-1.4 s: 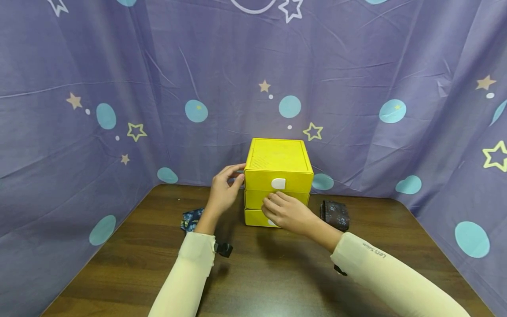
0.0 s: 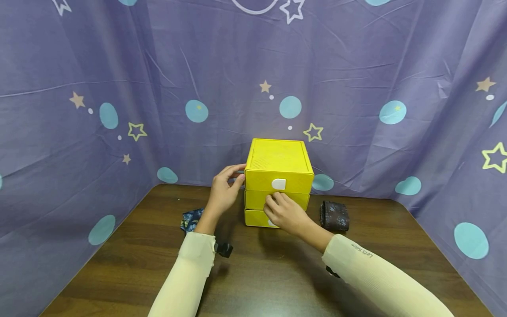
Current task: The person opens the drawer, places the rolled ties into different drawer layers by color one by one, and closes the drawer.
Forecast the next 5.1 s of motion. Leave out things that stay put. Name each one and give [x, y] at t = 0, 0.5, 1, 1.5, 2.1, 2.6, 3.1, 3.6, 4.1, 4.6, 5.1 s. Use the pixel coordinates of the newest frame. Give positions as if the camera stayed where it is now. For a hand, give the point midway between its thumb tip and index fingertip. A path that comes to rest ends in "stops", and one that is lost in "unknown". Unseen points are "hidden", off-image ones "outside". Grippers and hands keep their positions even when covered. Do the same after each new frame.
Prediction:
yellow drawer with white handle: [276, 202] [276, 203] [276, 204] [277, 206] [277, 207] [277, 209] [277, 210] [277, 211] stops
right hand: [264, 204] [264, 206] [264, 208] [264, 212] [264, 214] [264, 218] [264, 220] [264, 222] [264, 224] [264, 227] [264, 230]

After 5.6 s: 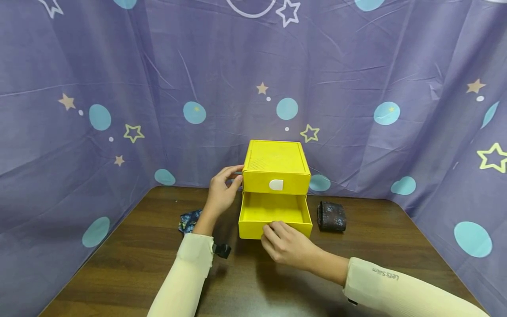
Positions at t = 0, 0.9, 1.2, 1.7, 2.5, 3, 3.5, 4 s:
right hand: [262, 234] [261, 241] [260, 245] [260, 250] [257, 256] [257, 242] [275, 218] [306, 198]

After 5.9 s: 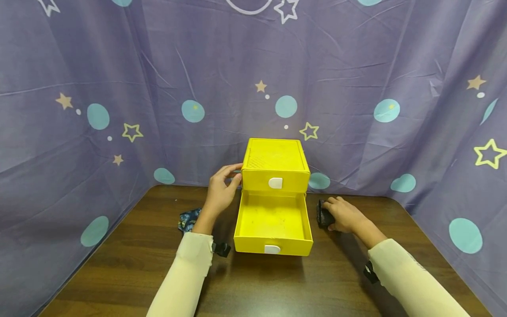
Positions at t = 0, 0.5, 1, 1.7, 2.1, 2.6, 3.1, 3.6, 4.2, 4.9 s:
rolled dark brown patterned tie: [327, 214] [327, 213] [326, 213] [326, 209] [328, 200] [337, 185] [343, 173] [337, 166] [321, 168] [299, 181]
right hand: [320, 218] [321, 214] [321, 214] [320, 211] [321, 202] [333, 188] [340, 175] [335, 168] [320, 173] [299, 186]

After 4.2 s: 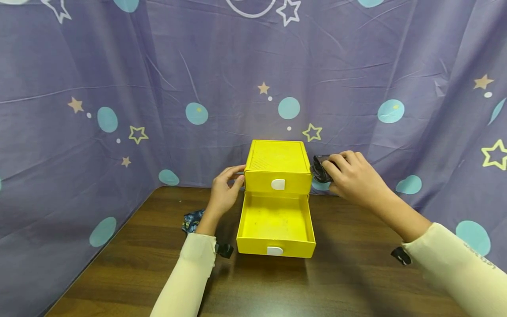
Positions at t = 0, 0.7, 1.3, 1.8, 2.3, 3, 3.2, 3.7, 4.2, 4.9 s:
rolled dark brown patterned tie: [323, 168] [300, 181] [284, 198] [277, 207] [273, 209] [269, 210] [269, 210] [270, 212] [271, 214] [274, 213]
right hand: [322, 173] [300, 187] [284, 204] [277, 212] [270, 215] [266, 214] [266, 214] [263, 217] [260, 222] [257, 216]

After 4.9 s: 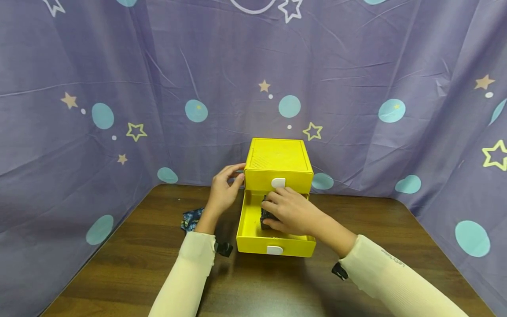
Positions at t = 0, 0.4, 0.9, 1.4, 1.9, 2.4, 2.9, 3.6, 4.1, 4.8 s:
right hand: [257, 215] [253, 220] [252, 231] [253, 247] [256, 251] [259, 252] [261, 247] [261, 245] [263, 244] [264, 240]

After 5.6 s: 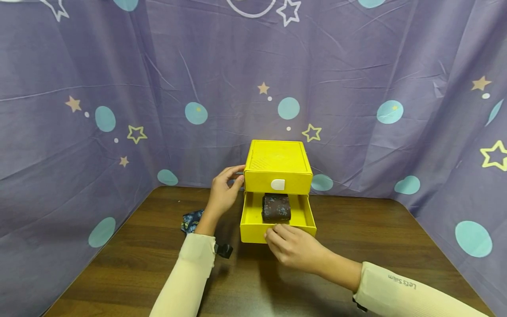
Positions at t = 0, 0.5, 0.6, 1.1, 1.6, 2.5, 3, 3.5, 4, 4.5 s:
yellow drawer with white handle: [277, 219] [278, 217] [278, 217] [277, 215] [277, 214] [277, 212] [277, 211] [277, 209] stops
right hand: [263, 236] [263, 233] [263, 232] [263, 228] [263, 226] [263, 221] [262, 219] [263, 215] [262, 211] [263, 208]

